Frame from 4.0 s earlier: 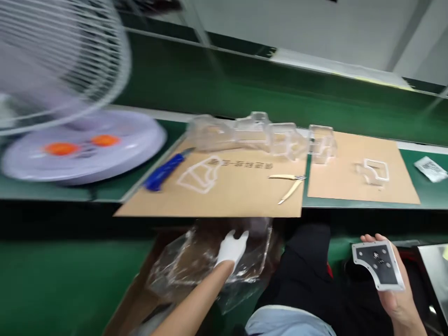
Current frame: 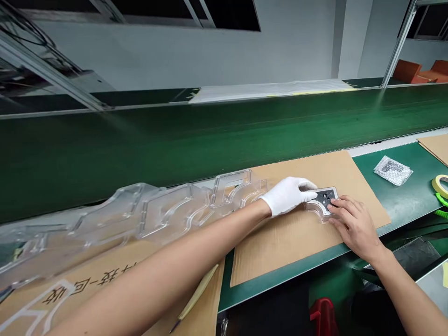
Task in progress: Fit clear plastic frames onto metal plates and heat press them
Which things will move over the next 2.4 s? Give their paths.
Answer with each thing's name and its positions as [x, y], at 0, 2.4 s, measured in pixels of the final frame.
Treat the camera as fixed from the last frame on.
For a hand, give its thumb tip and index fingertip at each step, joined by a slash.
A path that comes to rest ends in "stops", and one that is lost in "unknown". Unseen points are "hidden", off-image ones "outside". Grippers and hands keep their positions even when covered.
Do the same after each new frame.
clear plastic frame: [324, 207] [331, 214]
left hand: [316, 194]/[318, 192] [357, 333]/[357, 329]
right hand: [334, 218]/[327, 209] outside

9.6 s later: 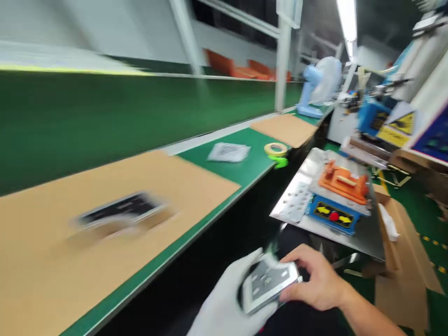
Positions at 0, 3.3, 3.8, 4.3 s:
white foam wrap: hidden hidden [414, 257] [338, 257]

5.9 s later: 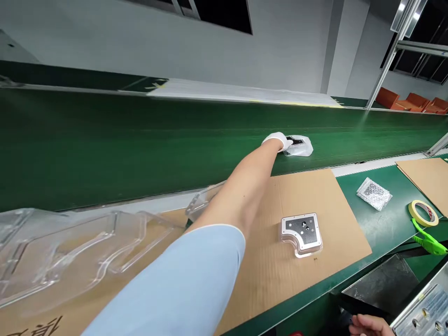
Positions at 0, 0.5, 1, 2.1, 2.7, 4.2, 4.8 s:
black and silver metal plate: [302, 230] [302, 230] [303, 224] outside outside outside hidden
clear plastic frame: [303, 239] [303, 239] [303, 232] outside outside outside hidden
black metal plate with clear frame: [295, 143] [303, 140] stops
perforated silver cover plate: [428, 315] [428, 315] [428, 315] [428, 315] [426, 335] hidden outside
left hand: [294, 146]/[286, 145] [297, 144]/[295, 149] [300, 247]/[305, 222] outside outside/[442, 334] unknown

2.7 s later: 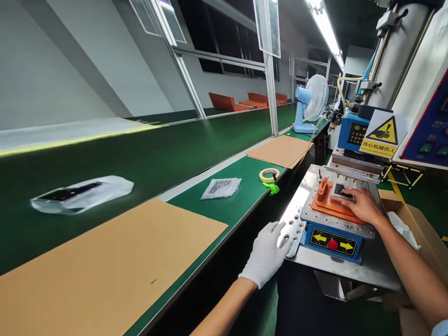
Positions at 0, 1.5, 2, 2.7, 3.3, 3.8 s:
perforated silver cover plate: [292, 232] hidden [342, 199] [345, 199] [347, 200] [347, 196]
right hand: [345, 199]/[343, 190] [358, 210]/[364, 200] [355, 210]/[361, 203] [353, 211]/[359, 203] [356, 212]/[361, 198] [358, 210]/[354, 196]

